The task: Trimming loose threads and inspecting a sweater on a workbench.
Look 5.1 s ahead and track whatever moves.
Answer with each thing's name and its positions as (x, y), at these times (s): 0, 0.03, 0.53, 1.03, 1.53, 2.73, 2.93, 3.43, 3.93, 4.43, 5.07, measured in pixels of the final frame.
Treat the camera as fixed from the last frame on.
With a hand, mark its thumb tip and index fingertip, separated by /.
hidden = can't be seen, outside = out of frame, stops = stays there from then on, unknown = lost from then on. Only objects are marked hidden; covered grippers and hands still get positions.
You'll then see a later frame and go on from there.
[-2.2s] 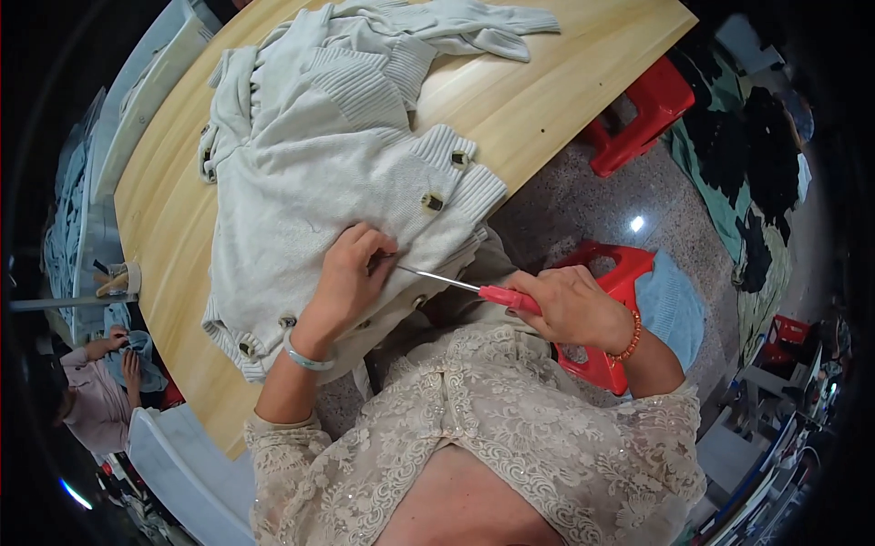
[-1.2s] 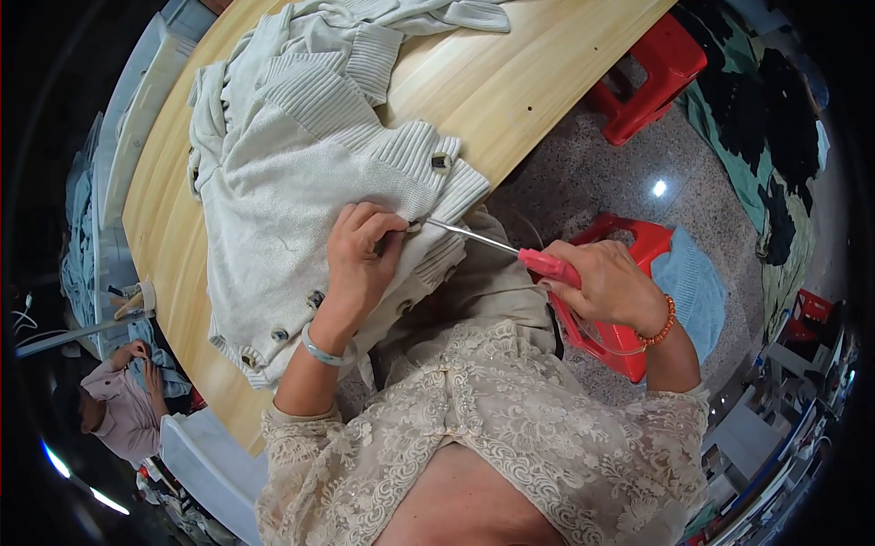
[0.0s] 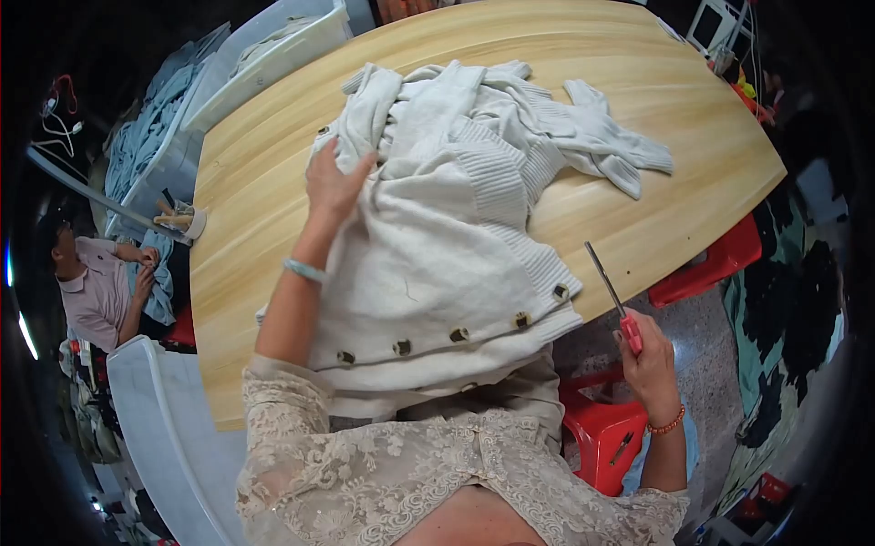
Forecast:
red-handled thread trimmer: (628, 328) (628, 324) (614, 195) (376, 190) (487, 228) (614, 245) (613, 228) (626, 203) (635, 275) (637, 146) (546, 126)
cream buttoned knit cardigan: (431, 280) (434, 280) (424, 272) (391, 249) (413, 264) (547, 296) (551, 305) (566, 299) (557, 294) (565, 292) (565, 292)
cream buttoned knit cardigan: (485, 150) (485, 150) (485, 150) (485, 150) (485, 150) (438, 127) (410, 139) (445, 134) (445, 134) (421, 136) (491, 127)
cream buttoned knit cardigan: hidden hidden (325, 150) (325, 150) (325, 150) (402, 210) (394, 222) (458, 194) stops
left hand: (383, 159)/(348, 141) (372, 152)/(333, 140) (469, 362)/(482, 345) (434, 357)/(466, 339) (438, 361)/(473, 345) (382, 154)/(371, 137) (360, 167)/(344, 145) (561, 279)/(575, 239) (557, 237)/(542, 243) (387, 190)/(384, 173) (447, 93)/(446, 86)
right hand: (621, 337)/(627, 312) (620, 332)/(625, 307) (587, 211)/(603, 205) (410, 205)/(414, 189) (504, 260)/(517, 250) (626, 276)/(632, 251) (625, 255)/(629, 237) (633, 234)/(640, 218) (648, 311)/(649, 275) (644, 175)/(648, 162) (556, 183)/(572, 151)

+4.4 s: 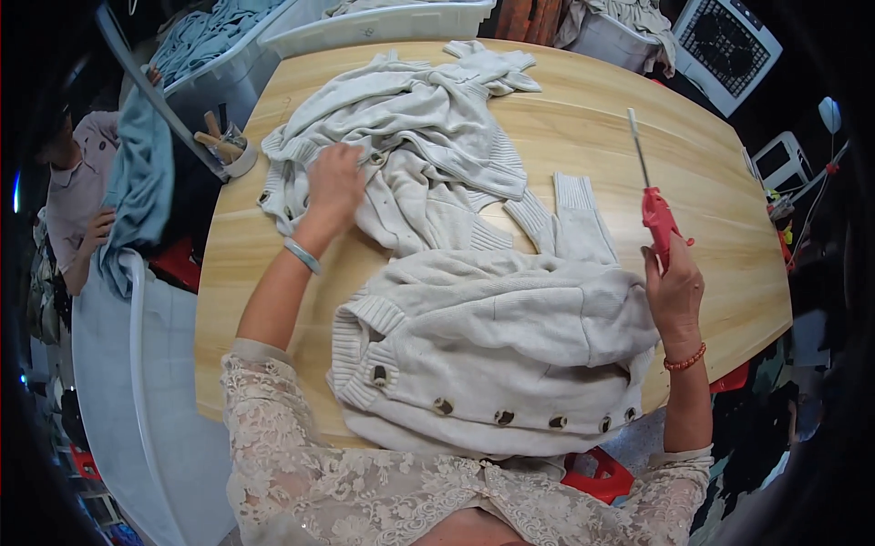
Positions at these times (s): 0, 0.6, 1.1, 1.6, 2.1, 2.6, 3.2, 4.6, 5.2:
red-handled thread trimmer: (655, 212) (533, 149) (640, 133) hidden (663, 314) (680, 377) (610, 427) (555, 435) (458, 428)
cream buttoned knit cardigan: (410, 120) (456, 131) (465, 171) (560, 245) (493, 327) (524, 327) (506, 304) (467, 327) (466, 318)
left hand: (358, 167)/(361, 149) (404, 79)/(409, 70) (360, 102)/(364, 90) (152, 266)/(135, 215) (327, 340)/(332, 329) (595, 418)/(624, 395) (597, 407)/(625, 380) (383, 367)/(394, 343) (368, 360)/(372, 349)
right hand: (650, 250)/(661, 236) (519, 223)/(559, 190) (645, 175)/(647, 159) (832, 318)/(842, 293) (660, 348)/(662, 346) (682, 392)/(695, 370) (623, 446)/(636, 436) (573, 453)/(567, 431) (483, 447)/(490, 430)

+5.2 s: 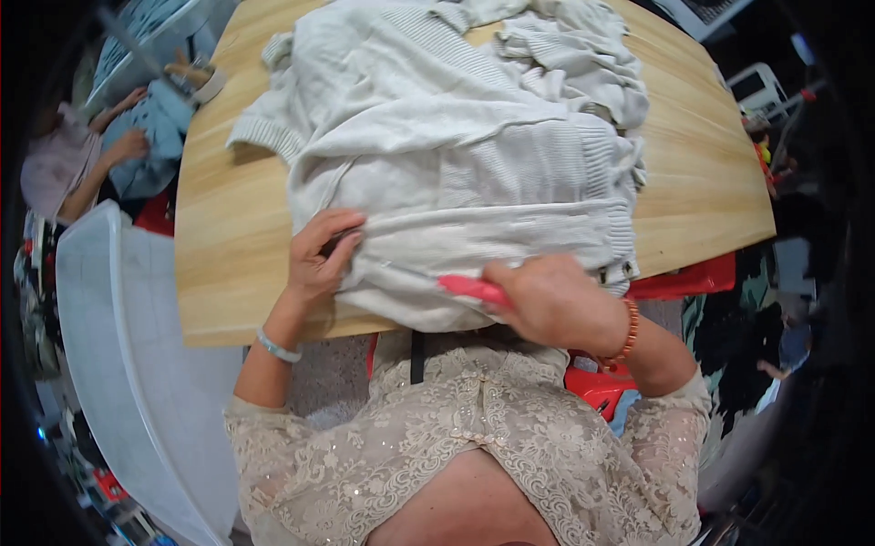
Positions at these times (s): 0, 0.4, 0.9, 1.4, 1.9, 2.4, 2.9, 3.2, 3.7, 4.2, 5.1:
red-handled thread trimmer: (461, 285) (455, 298) (468, 297) (519, 311) (544, 273) (577, 235) (661, 173) (514, 45) (523, 17) (667, 251) (527, 312)
cream buttoned knit cardigan: (451, 164) (447, 170) (444, 171) (468, 158) (433, 157) (433, 146) (474, 169) (466, 176) (459, 160) (477, 183) (483, 186)
left hand: (353, 235)/(356, 219) (314, 246)/(312, 222) (330, 248)/(330, 227) (381, 253)/(393, 226) (269, 139)/(246, 135) (241, 77)/(228, 75) (458, 301)/(513, 282) (440, 306)/(478, 286) (358, 232)/(377, 211) (355, 266)/(373, 244) (397, 275)/(398, 248)
right hand: (491, 304)/(495, 282) (484, 317)/(482, 293) (496, 315)/(495, 293) (538, 337)/(543, 314) (552, 289)/(542, 261) (572, 250)/(571, 229) (638, 195)/(635, 188) (510, 109)/(538, 86) (538, 62)/(543, 55) (665, 266)/(675, 264) (539, 327)/(536, 303)

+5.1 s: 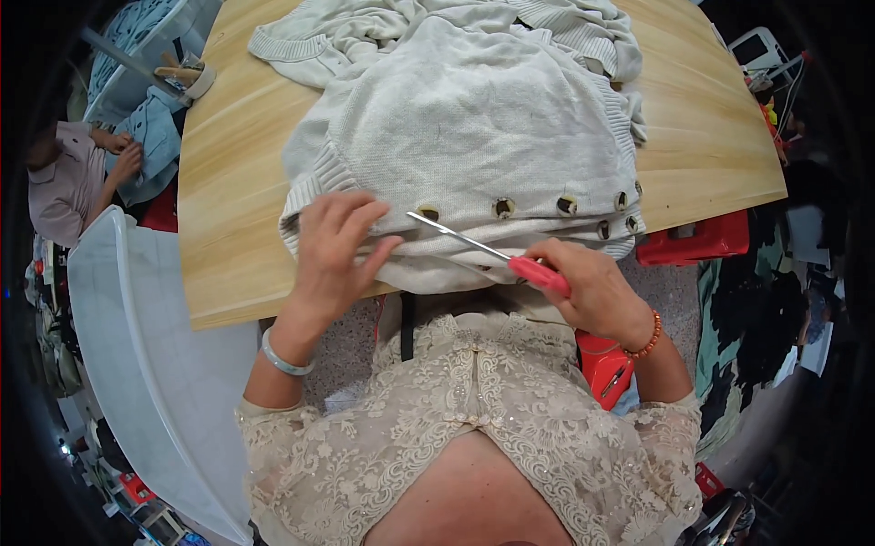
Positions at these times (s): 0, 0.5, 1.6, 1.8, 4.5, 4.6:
red-handled thread trimmer: (528, 269) (540, 286) (611, 300) (646, 287) (626, 46) (614, 27)
cream buttoned knit cardigan: (472, 143) (512, 147) (550, 146) (579, 133) (463, 106) (463, 106)
cream buttoned knit cardigan: (328, 34) (328, 34) (328, 34) (328, 34) outside outside
left hand: (389, 239)/(387, 210) (428, 235)/(430, 216) (532, 224)/(544, 215) (592, 213)/(605, 193) outside outside
right hand: (542, 285)/(536, 259) (563, 308)/(556, 280) (619, 321)/(622, 302) (642, 308)/(649, 288) (601, 79)/(602, 82) (586, 50)/(585, 38)

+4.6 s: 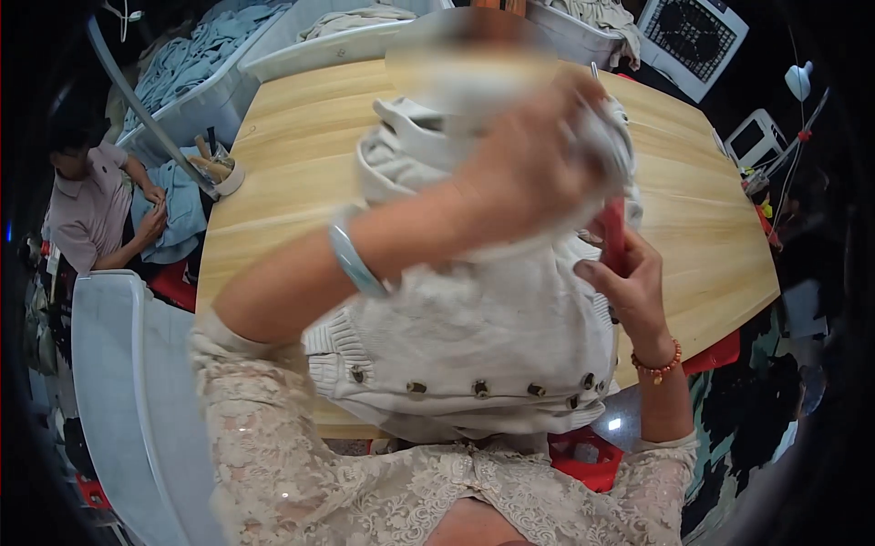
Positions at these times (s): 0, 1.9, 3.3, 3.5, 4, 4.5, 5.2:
red-handled thread trimmer: (614, 221) (544, 213) (753, 335) (643, 291) (659, 358) (587, 405) (616, 412)
cream buttoned knit cardigan: (458, 150) (447, 255) (525, 377) (490, 320) (528, 322) (509, 317) (460, 307)
left hand: (574, 144)/(579, 90) (337, 261)/(323, 213) (250, 382)/(247, 381) (316, 329)/(311, 325) (580, 390)/(603, 359) (582, 390)/(600, 349) (566, 400)/(591, 361)
right hand: (582, 251)/(585, 231) (537, 274)/(554, 247) (720, 372)/(717, 357) (649, 316)/(654, 315) (661, 373)/(666, 361) (603, 422)/(609, 407) (623, 430)/(620, 411)

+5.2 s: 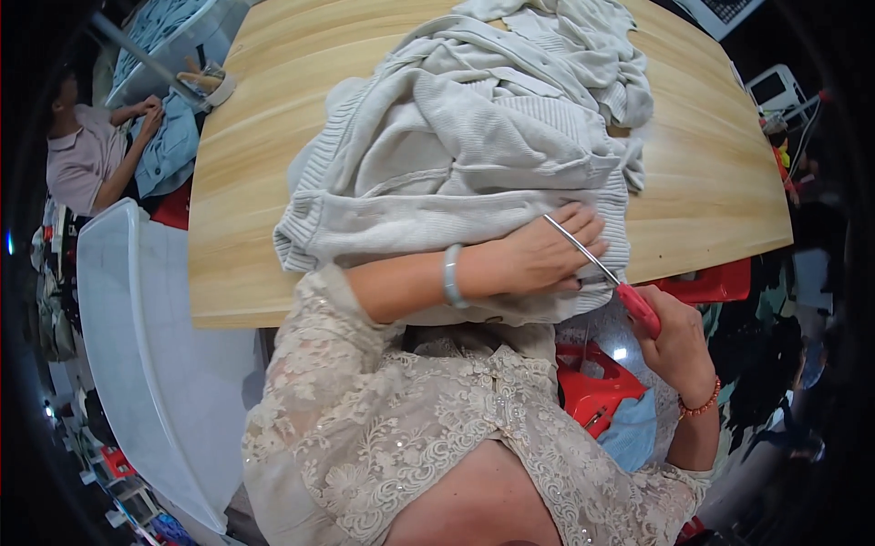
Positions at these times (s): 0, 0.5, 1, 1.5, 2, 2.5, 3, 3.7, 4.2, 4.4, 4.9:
red-handled thread trimmer: (630, 299) (535, 271) (412, 264) (487, 279) (628, 105) (624, 55) (656, 233) (455, 278) (523, 295) (504, 308) (515, 312)
cream buttoned knit cardigan: (451, 157) (453, 159) (451, 163) (457, 159) (457, 147) (450, 121) (457, 159) (453, 156) (459, 160) (462, 156) (472, 159)
left hand: (575, 286)/(601, 243) (399, 248)/(388, 196) (305, 227)/(308, 198) (283, 162)/(288, 151) (394, 74)/(385, 70) outside (310, 239)/(319, 207) (326, 237)/(323, 223) (396, 231)/(395, 208) (393, 232)/(392, 225) (379, 224)/(383, 205)
right hand: (638, 323)/(635, 298) (556, 296)/(555, 270) (443, 285)/(451, 261) (506, 297)/(498, 267) (617, 132)/(628, 140) (620, 88)/(632, 67) (651, 267)/(665, 246) (481, 300)/(478, 273) (541, 316)/(535, 288) (523, 329)/(524, 303) (532, 333)/(529, 306)

